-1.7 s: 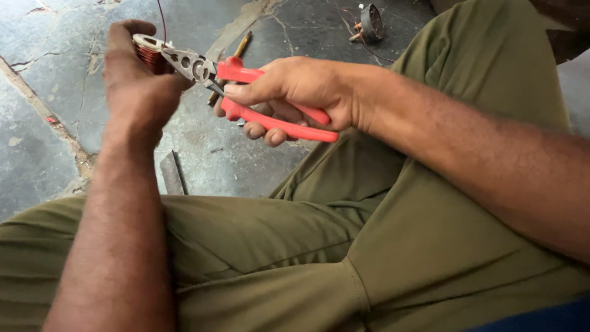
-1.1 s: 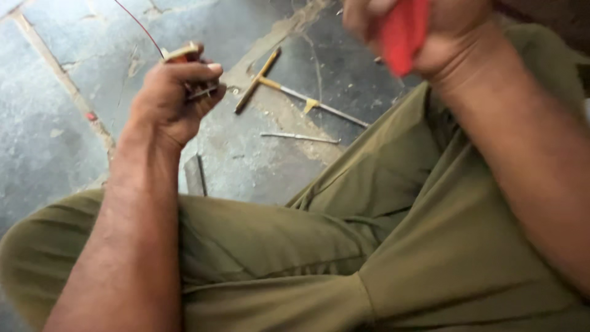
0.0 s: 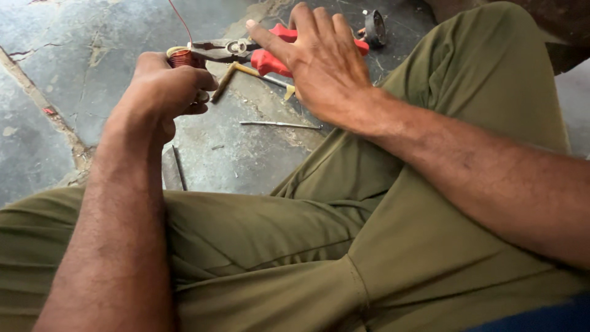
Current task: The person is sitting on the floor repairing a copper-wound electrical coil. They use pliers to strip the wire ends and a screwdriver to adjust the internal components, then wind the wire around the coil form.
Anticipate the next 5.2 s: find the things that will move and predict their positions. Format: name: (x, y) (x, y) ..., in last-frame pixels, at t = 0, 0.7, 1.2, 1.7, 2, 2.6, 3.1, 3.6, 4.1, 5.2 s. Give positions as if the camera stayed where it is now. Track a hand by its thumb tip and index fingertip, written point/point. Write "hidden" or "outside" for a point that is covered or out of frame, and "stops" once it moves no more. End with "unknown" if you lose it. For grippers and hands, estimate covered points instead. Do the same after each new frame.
red-handled pliers: (269, 53) (273, 67) (262, 83) (264, 94) (265, 69) (331, 24) (304, 75) (300, 80) stops
copper-wound coil spool: (187, 70) (182, 68) (170, 74) (155, 39) (165, 11) (226, 70) (241, 95) (298, 148) stops
loose length of copper wire: (181, 20) (194, 28) (195, 28) outside hidden hidden hidden hidden (143, 62) (178, 9)
left hand: (211, 81)/(202, 78) (188, 86)/(179, 73) (192, 103)/(182, 77) (194, 70)/(204, 22) outside/(185, 3) (256, 81)/(266, 71) (264, 118)/(247, 98) (244, 131)/(247, 106) (13, 60)/(11, 47) (130, 80)/(121, 84)
right hand: (302, 53)/(255, 24) (301, 73)/(251, 40) (270, 115)/(266, 100) (268, 108)/(242, 130) (274, 47)/(235, 82) outside/(308, 7) (290, 42)/(294, 48) (239, 79)/(212, 88) (259, 61)/(249, 78) outside

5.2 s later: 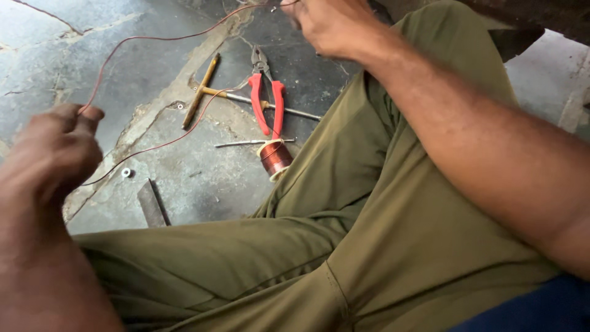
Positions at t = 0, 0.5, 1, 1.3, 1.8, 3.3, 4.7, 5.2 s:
loose length of copper wire: (134, 39) (101, 190) (103, 154) (223, 57) (239, 51) (212, 88) (234, 51) (222, 81)
left hand: (92, 114)/(84, 117) (245, 76)/(206, 3) (200, 63)/(208, 52) (200, 57)/(214, 50) (219, 57)/(237, 60) (187, 60)/(193, 58) (229, 88)/(223, 82) (210, 78)/(188, 17)
right hand: (289, 2)/(299, 11) (248, 40)/(247, 31) (250, 28)/(233, 60) (240, 20)/(225, 52) (233, 42)/(236, 53) (208, 61)/(206, 56) (228, 27)/(217, 34) (239, 66)/(221, 58)

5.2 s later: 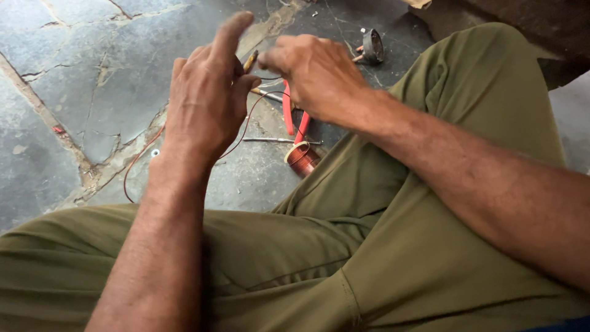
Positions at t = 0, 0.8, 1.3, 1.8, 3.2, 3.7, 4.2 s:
loose length of copper wire: (263, 81) (258, 44) (269, 40) (280, 47) (240, 46) (243, 66) (247, 51)
left hand: (253, 77)/(242, 19) (226, 49)/(223, 37) (271, 77)/(277, 76) (275, 82)/(265, 69) (180, 5)/(195, 16) (188, 13)/(203, 22) (190, 14)/(211, 21)
right hand: (280, 68)/(263, 59) (268, 55)/(277, 49) (272, 40)/(276, 58) (283, 26)/(271, 46) (264, 47)/(244, 68) (257, 63)/(270, 84) (262, 54)/(260, 57)

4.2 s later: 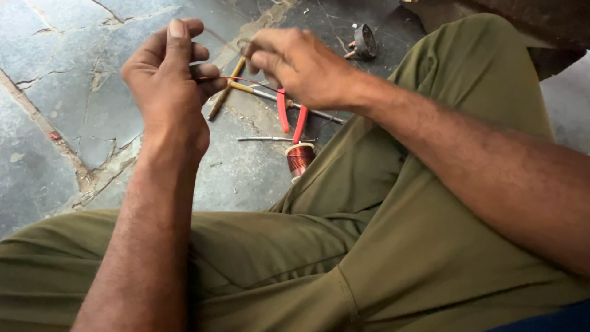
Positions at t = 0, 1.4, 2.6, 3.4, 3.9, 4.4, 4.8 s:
loose length of copper wire: (238, 53) (264, 27) (225, 55) (198, 66) (249, 71) (267, 83) (228, 61)
left hand: (179, 19)/(201, 26) (236, 38)/(238, 35) (216, 37)/(229, 38) (192, 35)/(212, 45) (256, 60)/(268, 81) (270, 95)/(269, 117) (238, 60)/(253, 62)
right hand: (253, 56)/(251, 59) (254, 31)/(260, 57) (239, 70)/(255, 81) (258, 90)/(263, 83) (264, 77)/(272, 53) (269, 60)/(275, 41) (275, 42)/(260, 27)

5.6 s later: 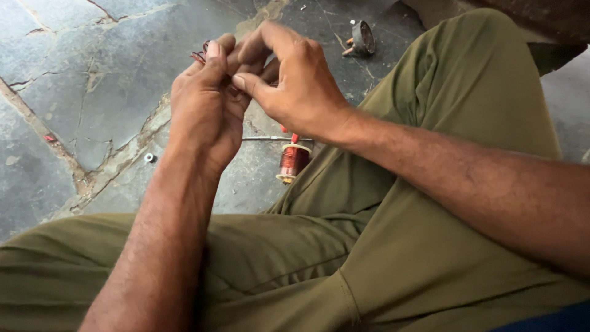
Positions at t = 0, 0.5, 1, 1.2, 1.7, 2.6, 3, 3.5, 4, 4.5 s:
copper-wound coil spool: (293, 162) (293, 162) (293, 162) (293, 162) (293, 162) (265, 142) (258, 148) (270, 108) (293, 49) (344, 6)
loose length of copper wire: (208, 59) (171, 66) (243, 67) (269, 85) (232, 83) (202, 78) (191, 84) (152, 94) (236, 86) (277, 107)
left hand: (212, 46)/(235, 39) (179, 51)/(196, 52) (254, 63)/(268, 81) (286, 80)/(285, 112) (246, 81)/(256, 96) (164, 40)/(190, 50) (176, 50)/(203, 69) (65, 43)/(121, 73) (227, 52)/(254, 107) (305, 121)/(278, 130)
right hand: (242, 79)/(246, 63) (239, 118)/(235, 113) (259, 99)/(264, 61) (270, 98)/(271, 74) (304, 147)/(278, 111) (254, 161)/(248, 120) (257, 167)/(247, 123) (249, 133)/(241, 98) (285, 41)/(264, 34) outside

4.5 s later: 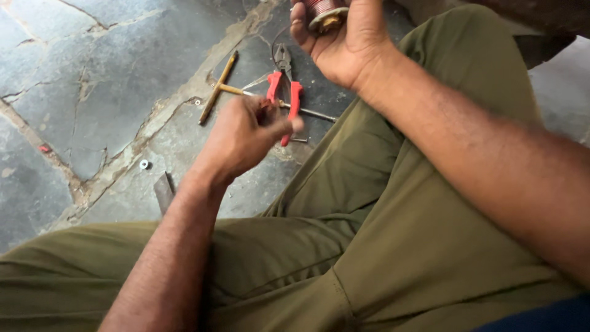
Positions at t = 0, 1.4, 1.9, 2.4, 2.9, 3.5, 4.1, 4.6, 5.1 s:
copper-wound coil spool: (324, 7) hidden (229, 121) (262, 43) (274, 45) (264, 43) (246, 110) (234, 114) (254, 93)
loose length of copper wire: (265, 111) (179, 74) (147, 78) (202, 80) (239, 89) (219, 75) (153, 76) (163, 72) (139, 68)
left hand: (294, 123)/(268, 134) (184, 37)/(197, 74) (108, 46)/(148, 78) (208, 49)/(222, 91) (270, 90)/(255, 100) (247, 50)/(236, 93) (170, 58)/(179, 68) (179, 48)/(198, 70) (158, 49)/(172, 69)

